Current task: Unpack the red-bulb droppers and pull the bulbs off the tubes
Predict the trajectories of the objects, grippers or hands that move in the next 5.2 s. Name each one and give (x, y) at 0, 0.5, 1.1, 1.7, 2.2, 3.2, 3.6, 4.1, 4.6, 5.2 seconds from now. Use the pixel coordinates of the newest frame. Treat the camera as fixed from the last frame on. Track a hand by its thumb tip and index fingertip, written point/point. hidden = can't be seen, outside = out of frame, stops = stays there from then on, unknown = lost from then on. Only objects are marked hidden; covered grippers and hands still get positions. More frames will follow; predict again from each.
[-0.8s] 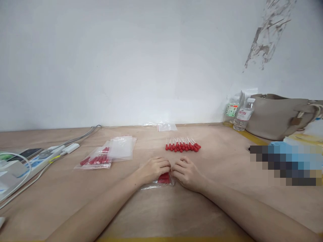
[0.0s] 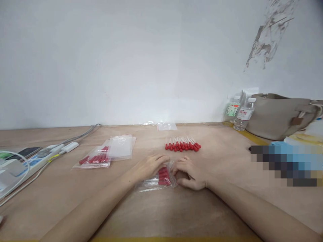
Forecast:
clear zip bag: (158, 177) (161, 173) (162, 170) (162, 172) (162, 172) (152, 163) (152, 163) (152, 163) (152, 163) (161, 170)
bunch of red-bulb droppers: (163, 171) (162, 168) (164, 167) (167, 166) (171, 164) (185, 133) (168, 142) (169, 143) (169, 143) (172, 144)
bunch of red-bulb droppers: (164, 182) (164, 178) (164, 176) (165, 178) (165, 176) (154, 166) (153, 166) (153, 166) (153, 167) (163, 174)
left hand: (164, 165)/(170, 162) (158, 180)/(162, 163) (160, 178)/(161, 162) (160, 177)/(162, 164) (159, 176)/(161, 164) (147, 168)/(149, 157) (148, 169)/(149, 158) (148, 169)/(149, 159) (148, 169)/(151, 160) (156, 177)/(158, 163)
right hand: (180, 179)/(174, 177) (172, 173)/(166, 162) (169, 172)/(167, 167) (169, 170)/(168, 170) (167, 171)/(167, 167) (183, 133)/(181, 132) (168, 146)/(166, 143) (163, 148)/(167, 144) (161, 148)/(168, 143) (175, 171)/(174, 171)

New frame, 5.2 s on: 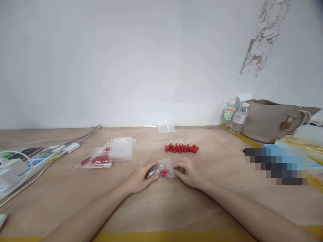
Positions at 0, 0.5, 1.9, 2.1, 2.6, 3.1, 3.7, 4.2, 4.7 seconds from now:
clear zip bag: (161, 169) (162, 174) hidden (162, 173) (160, 173) (159, 176) (123, 146) (125, 148) (125, 148)
clear zip bag: (95, 157) (95, 157) (95, 157) (95, 157) (95, 157) (95, 157) (95, 157) (101, 155) (106, 138)
bunch of red-bulb droppers: (164, 173) (166, 176) (176, 140) (171, 143) (171, 145) hidden hidden hidden hidden
right hand: (175, 170)/(173, 170) (169, 184)/(166, 177) (179, 142)/(174, 138) (172, 144)/(169, 143) (174, 175)/(168, 165) (177, 184)/(171, 174) (178, 181)/(173, 172) (178, 180)/(173, 174) (179, 177)/(174, 170)

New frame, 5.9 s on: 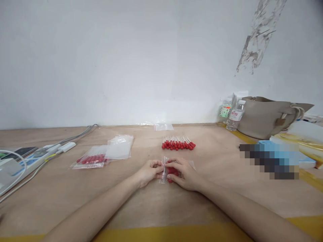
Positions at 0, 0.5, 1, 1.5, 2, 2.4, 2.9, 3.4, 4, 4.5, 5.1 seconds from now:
clear zip bag: (176, 172) (178, 176) (178, 188) (171, 175) (171, 169) (173, 169) (173, 170) (170, 169) stops
bunch of red-bulb droppers: (172, 171) (173, 176) (174, 181) (167, 168) (167, 166) (167, 166) (163, 167) (154, 164) (154, 163) (133, 146) (158, 142)
bunch of red-bulb droppers: (171, 179) (176, 183) (174, 189) (164, 179) (166, 173) (168, 173) (169, 173) (164, 175) (168, 174) stops
left hand: (169, 168)/(166, 167) (172, 175)/(170, 171) (172, 172)/(168, 174) (159, 166)/(162, 167) (165, 166)/(169, 164) (167, 171)/(168, 165) (168, 172)/(169, 168) (157, 168)/(158, 165) (157, 170)/(159, 163) (133, 148)/(134, 146) (161, 143)/(160, 142)
right hand: (170, 177)/(165, 166) (171, 167)/(164, 169) (172, 170)/(169, 173) (176, 178)/(176, 170) (179, 176)/(176, 167) (178, 175)/(176, 166) stops

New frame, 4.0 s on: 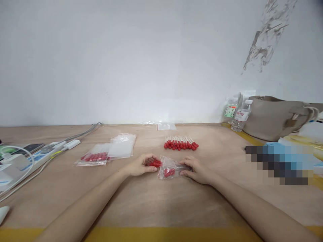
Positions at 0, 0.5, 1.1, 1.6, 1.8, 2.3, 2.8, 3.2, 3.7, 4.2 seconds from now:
bunch of red-bulb droppers: (155, 163) (134, 144) (160, 141) (161, 144) (162, 143) (162, 143) (162, 143) (162, 143) hidden hidden
bunch of red-bulb droppers: (170, 173) (169, 172) (170, 172) (169, 171) (170, 172) (168, 171) (166, 171) (134, 140) (162, 136) (161, 138)
left hand: (158, 169)/(161, 162) (135, 147)/(136, 145) (163, 142)/(162, 141) (159, 148)/(162, 142) (158, 147)/(157, 139) (167, 175)/(171, 166) (164, 173)/(166, 172) (131, 139)/(131, 137) (160, 140)/(164, 137) (162, 139)/(164, 137)

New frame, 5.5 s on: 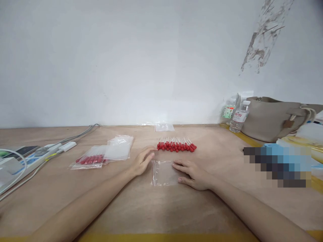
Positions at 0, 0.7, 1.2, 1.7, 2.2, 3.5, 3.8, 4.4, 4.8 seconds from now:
clear zip bag: (167, 173) (161, 170) (116, 154) stops
clear zip bag: (92, 157) (92, 157) hidden hidden hidden (174, 175) (177, 178) (180, 188) (179, 189)
left hand: (154, 154)/(159, 151) (156, 172)/(155, 157) (115, 142)/(122, 141) unknown
right hand: (180, 181)/(173, 165) (170, 183)/(168, 167) (173, 181)/(169, 169) (173, 181)/(170, 170) (175, 177)/(171, 164) (173, 173)/(166, 171) (170, 174)/(161, 172) (170, 173)/(170, 176) (170, 174)/(169, 178)

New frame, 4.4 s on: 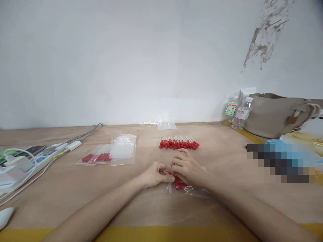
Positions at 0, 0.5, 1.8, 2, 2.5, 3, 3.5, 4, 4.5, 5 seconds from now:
clear zip bag: (184, 183) (183, 183) (177, 182) (176, 177) (175, 173) (174, 170) (173, 169) stops
bunch of red-bulb droppers: hidden hidden hidden (171, 169) (171, 168) (170, 168) (164, 165) (151, 156) (151, 142) (158, 144)
left hand: (176, 180)/(175, 178) (175, 181)/(175, 179) (165, 167)/(166, 172) (163, 168)/(163, 173) (164, 169)/(168, 170) (170, 176)/(172, 163) (163, 167)/(167, 163) (150, 155)/(150, 153) (151, 144)/(152, 143) (160, 150)/(157, 142)
right hand: (174, 169)/(173, 173) (173, 170)/(173, 174) (172, 170)/(170, 172) (175, 172)/(175, 171) (182, 183)/(178, 166) (180, 171)/(176, 164) (180, 176)/(175, 160) stops

